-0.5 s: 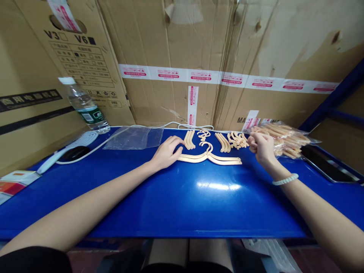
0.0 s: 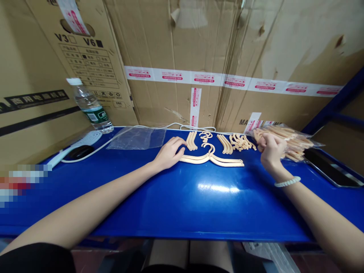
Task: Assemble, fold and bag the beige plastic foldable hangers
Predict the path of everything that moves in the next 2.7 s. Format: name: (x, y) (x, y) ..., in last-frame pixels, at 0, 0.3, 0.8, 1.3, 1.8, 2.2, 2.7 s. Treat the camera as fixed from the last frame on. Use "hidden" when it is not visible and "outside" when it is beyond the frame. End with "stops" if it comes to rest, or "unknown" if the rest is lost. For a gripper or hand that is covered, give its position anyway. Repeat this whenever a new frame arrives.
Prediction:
beige plastic hanger hook: hidden hidden hidden (206, 135) (206, 133) (204, 133) (211, 125)

